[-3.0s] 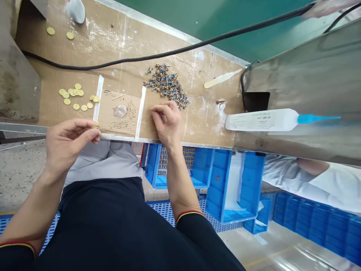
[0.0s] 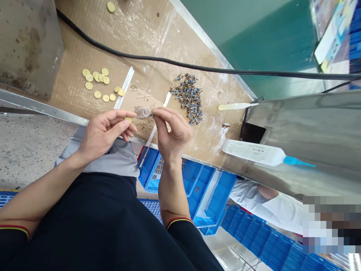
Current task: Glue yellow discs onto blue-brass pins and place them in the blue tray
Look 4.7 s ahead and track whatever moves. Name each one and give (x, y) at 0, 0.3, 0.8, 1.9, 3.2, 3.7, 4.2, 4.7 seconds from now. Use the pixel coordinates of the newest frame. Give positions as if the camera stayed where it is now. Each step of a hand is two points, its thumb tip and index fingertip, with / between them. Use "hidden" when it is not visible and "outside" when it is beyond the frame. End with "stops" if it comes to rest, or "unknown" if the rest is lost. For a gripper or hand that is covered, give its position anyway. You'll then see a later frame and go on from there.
yellow disc: (128, 120) (129, 119) (130, 120) (135, 130) (134, 134) (133, 131) (140, 141) hidden
blue-brass pin: (149, 113) (151, 113) (153, 111) (139, 131) (136, 138) (134, 137) (143, 146) (148, 148)
left hand: (134, 121)/(137, 116) (135, 122)/(137, 114) (138, 124)/(137, 115) (142, 134)/(143, 122) (136, 137)/(143, 131) (132, 137)/(142, 126) (135, 143)/(159, 126) (138, 145)/(169, 131)
right hand: (158, 115)/(149, 113) (159, 114)/(151, 112) (161, 112)/(154, 108) (146, 133)/(138, 130) (143, 143)/(135, 137) (139, 144)/(135, 137) (143, 141)/(143, 139) (147, 143)/(148, 142)

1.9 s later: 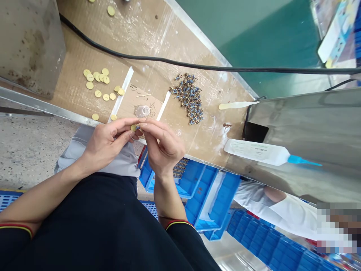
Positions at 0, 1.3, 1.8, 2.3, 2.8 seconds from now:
yellow disc: (134, 127) (133, 131) (132, 129) (139, 138) hidden
blue-brass pin: (138, 128) (135, 136) (133, 135) (142, 144) (147, 145)
left hand: (141, 132)/(143, 120) (135, 134)/(143, 129) (132, 134)/(141, 124) (134, 141)/(157, 123) (137, 142)/(167, 128)
right hand: (145, 131)/(137, 127) (142, 141)/(134, 133) (138, 141)/(133, 134) (142, 139)/(142, 136) (146, 141)/(147, 139)

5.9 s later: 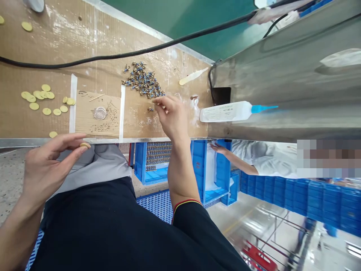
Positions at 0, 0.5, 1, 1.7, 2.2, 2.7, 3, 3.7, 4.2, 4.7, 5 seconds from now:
yellow disc: (85, 145) (85, 141) (89, 135) (84, 135) (83, 136) (82, 135) (82, 135) (86, 135) (88, 138) (84, 139) (82, 141)
blue-brass pin: (151, 109) (144, 113) (115, 116) (102, 115) (102, 115) (103, 116) (104, 113) (105, 118) (88, 136) (89, 138) (86, 140)
left hand: (86, 147)/(83, 134) (92, 143)/(89, 134) (92, 138)/(90, 130) (89, 137)/(89, 134) (87, 137)/(89, 135) (86, 136)/(89, 135) (88, 136)/(87, 131) (90, 137)/(91, 127) (92, 141)/(92, 129) (90, 142)/(91, 131) (85, 143)/(92, 131)
right hand: (156, 107)/(150, 107) (146, 116)/(144, 116) (121, 117)/(117, 116) (110, 116)/(101, 117) (110, 115)/(102, 117) (110, 114)/(102, 116) (110, 112)/(103, 114) (109, 118)/(104, 115) (98, 138)/(86, 135) (98, 140)/(82, 139) (98, 146)/(79, 144)

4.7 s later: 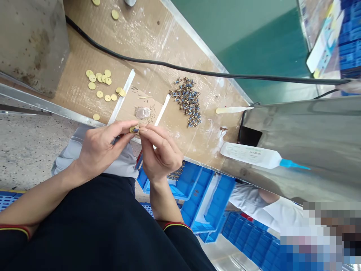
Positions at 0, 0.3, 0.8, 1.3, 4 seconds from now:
yellow disc: (133, 129) (133, 131) (136, 133) (139, 137) hidden
blue-brass pin: (137, 129) (136, 131) (137, 138) (141, 143) hidden
left hand: (133, 133)/(141, 124) (132, 133)/(145, 125) (132, 135)/(141, 128) (132, 139)/(150, 127) (110, 112)/(109, 98)
right hand: (143, 135)/(141, 130) (139, 140)/(139, 134) (139, 144)/(143, 138) (143, 139)/(142, 138) (192, 127)/(191, 131)

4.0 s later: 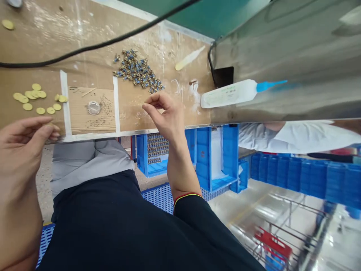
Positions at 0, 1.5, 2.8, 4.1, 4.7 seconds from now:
yellow disc: hidden (60, 129) (67, 128) stops
blue-brass pin: hidden (129, 89) (96, 109) (94, 111) (93, 107)
left hand: (59, 127)/(49, 116) (63, 132)/(62, 122) (73, 130)/(72, 121) stops
right hand: (142, 104)/(145, 108) (132, 92)/(126, 91) (100, 108)/(96, 108) (100, 110)/(93, 110) (99, 106)/(92, 107)

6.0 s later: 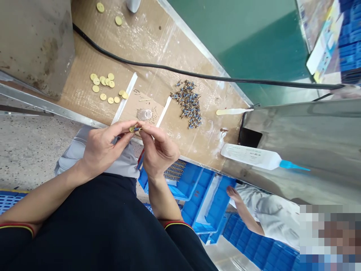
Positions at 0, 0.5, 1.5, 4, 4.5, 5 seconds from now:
yellow disc: (132, 129) (132, 130) (137, 134) hidden hidden hidden
blue-brass pin: (137, 128) (136, 130) (140, 140) hidden hidden hidden
yellow disc: (103, 96) (103, 96) (103, 96) hidden hidden (98, 111)
right hand: (142, 133)/(140, 128) (142, 136)/(139, 130) (148, 139)/(148, 133) (166, 177)/(168, 179) (203, 132)/(199, 132) (190, 124)/(188, 120)

